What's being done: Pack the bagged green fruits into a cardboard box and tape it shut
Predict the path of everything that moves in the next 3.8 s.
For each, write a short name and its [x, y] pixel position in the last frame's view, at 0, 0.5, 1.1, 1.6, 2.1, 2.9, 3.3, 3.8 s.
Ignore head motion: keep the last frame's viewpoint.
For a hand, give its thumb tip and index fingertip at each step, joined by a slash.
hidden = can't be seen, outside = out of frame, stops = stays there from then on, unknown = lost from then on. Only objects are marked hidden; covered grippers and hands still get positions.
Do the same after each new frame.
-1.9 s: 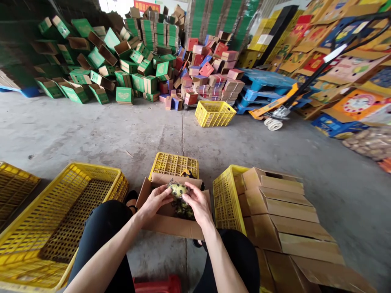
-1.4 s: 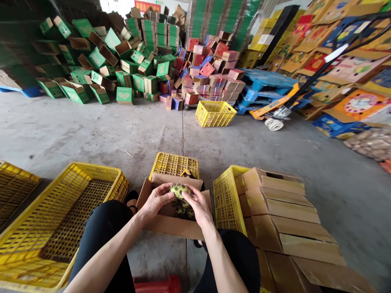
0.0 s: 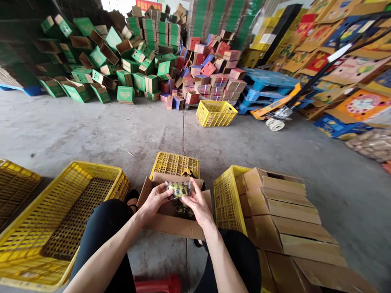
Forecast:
left hand: [173, 190]/[175, 185] [174, 192]/[174, 181] [173, 191]/[172, 180] [175, 195]/[173, 176] [177, 199]/[175, 185] [178, 203]/[177, 181] [170, 183]/[177, 187] [171, 188]/[168, 176]
right hand: [183, 194]/[190, 177] [182, 194]/[184, 182] [177, 198]/[180, 182] [179, 195]/[181, 184] [178, 199]/[182, 188] [185, 193]/[185, 193] [189, 192]/[188, 194] [190, 189]/[187, 182]

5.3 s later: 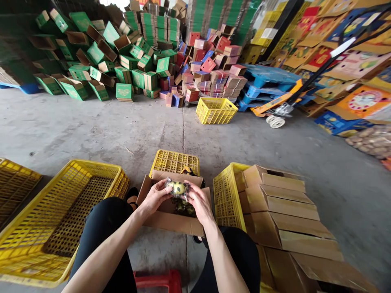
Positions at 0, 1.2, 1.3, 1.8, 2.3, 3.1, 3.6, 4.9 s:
left hand: [171, 187]/[172, 180] [175, 193]/[175, 184] [175, 193]/[175, 183] [175, 193]/[176, 181] [176, 194]/[176, 184] [175, 190]/[173, 177] [175, 191]/[174, 183] [172, 189]/[170, 180]
right hand: [188, 188]/[184, 181] [186, 188]/[184, 182] [185, 189]/[184, 181] [182, 191]/[183, 181] [181, 193]/[183, 180] [184, 191]/[189, 176] [184, 192]/[189, 175] [183, 191]/[183, 182]

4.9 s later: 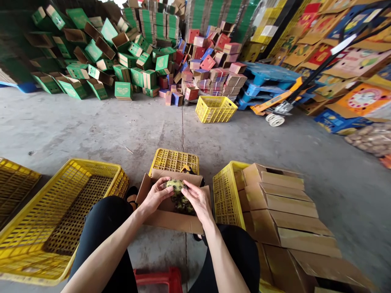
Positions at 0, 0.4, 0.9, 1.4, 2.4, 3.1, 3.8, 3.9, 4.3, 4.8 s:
right hand: [182, 189]/[182, 180] [184, 188]/[185, 181] [184, 189]/[185, 182] [187, 187]/[185, 183] [187, 188]/[187, 179] [184, 189]/[185, 181] [183, 190]/[185, 179] [182, 191]/[184, 179] [182, 190]/[186, 177] [182, 191]/[191, 173]

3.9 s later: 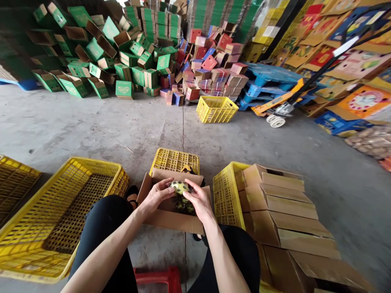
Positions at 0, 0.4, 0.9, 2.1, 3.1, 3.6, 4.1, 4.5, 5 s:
bagged green fruit: [180, 187] [180, 188] [181, 187] [175, 188] [169, 186] hidden hidden hidden hidden
bagged green fruit: hidden hidden hidden hidden hidden hidden [178, 198] [179, 189] [183, 191]
left hand: [173, 188]/[174, 178] [174, 191]/[172, 182] [176, 190]/[177, 183] [172, 183]/[176, 182] [167, 185]/[165, 183] [159, 204]/[160, 205] [168, 199]/[173, 190] [178, 195]/[180, 187] [181, 196]/[180, 187]
right hand: [183, 191]/[185, 179] [184, 190]/[187, 178] [184, 191]/[192, 173] [184, 187]/[183, 181] [184, 188]/[182, 186] [189, 205]/[182, 197] [191, 198]/[185, 196] [184, 188]/[183, 185] [189, 188]/[188, 187]

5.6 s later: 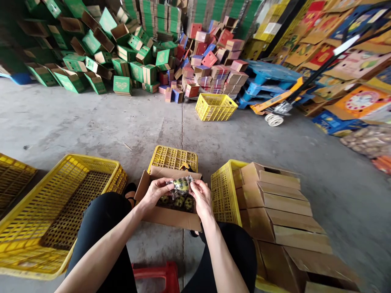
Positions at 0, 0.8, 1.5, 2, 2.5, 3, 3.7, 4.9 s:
left hand: [174, 185]/[174, 181] [174, 185]/[176, 182] [172, 182]/[175, 181] [174, 189]/[170, 170] [173, 187]/[174, 185] [172, 184]/[174, 181] [173, 183]/[173, 187] [166, 174]/[173, 182]
right hand: [191, 181]/[191, 183] [187, 184]/[187, 179] [181, 188]/[179, 186] [184, 185]/[185, 178] [185, 185]/[184, 181] [187, 184]/[183, 179] [185, 186]/[185, 185] [190, 182]/[187, 183]

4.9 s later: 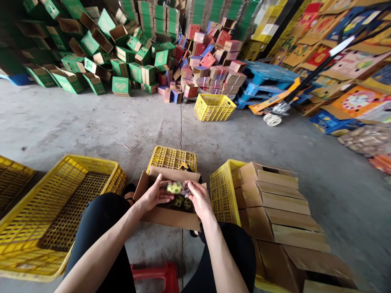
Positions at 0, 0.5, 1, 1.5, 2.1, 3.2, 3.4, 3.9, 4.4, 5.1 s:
bagged green fruit: [175, 188] [175, 190] [178, 185] [181, 183] [175, 185] [180, 187] [180, 185] [183, 186] [180, 187] [169, 192]
left hand: [165, 174]/[172, 182] [172, 186]/[173, 180] [172, 186]/[172, 182] [173, 184]/[172, 179] [172, 186]/[169, 170] [178, 195]/[178, 179] [175, 190]/[177, 181] [173, 186]/[171, 188] [175, 187]/[178, 184] [162, 188]/[160, 181]
right hand: [189, 182]/[186, 182] [180, 188]/[180, 180] [181, 189]/[186, 173] [182, 187]/[185, 180] [183, 185]/[184, 174] [189, 181]/[187, 182] [190, 180]/[189, 181] [193, 179]/[191, 182] [188, 180]/[187, 182] [180, 192]/[176, 186]

